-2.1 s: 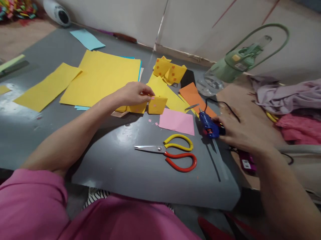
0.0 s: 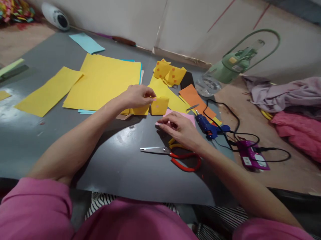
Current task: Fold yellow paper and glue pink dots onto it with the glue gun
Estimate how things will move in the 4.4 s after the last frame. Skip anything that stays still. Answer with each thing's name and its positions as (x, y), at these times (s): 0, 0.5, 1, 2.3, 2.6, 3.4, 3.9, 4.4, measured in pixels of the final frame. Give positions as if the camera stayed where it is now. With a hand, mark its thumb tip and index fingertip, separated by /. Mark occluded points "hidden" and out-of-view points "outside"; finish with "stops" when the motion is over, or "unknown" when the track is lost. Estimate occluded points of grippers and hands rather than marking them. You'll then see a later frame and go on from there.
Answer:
folded yellow paper piece: (160, 106) (159, 106) (159, 106) (160, 106) (160, 107) (161, 107) (161, 106) (173, 94)
small pink paper dot: (157, 124) hidden hidden (164, 117) (165, 118) hidden hidden (176, 100)
left hand: (154, 99)/(154, 99) (154, 99)/(154, 99) (154, 100)/(154, 99) (154, 100)/(154, 99) (154, 100)/(154, 100) (155, 100)/(155, 100) (156, 100)/(156, 100) (165, 91)/(161, 92)
right hand: (160, 124)/(158, 124) (158, 124)/(157, 123) (160, 123)/(160, 126) (165, 120)/(167, 120) (165, 117)/(170, 114) (163, 114)/(170, 110) (162, 112)/(171, 107) (182, 98)/(187, 93)

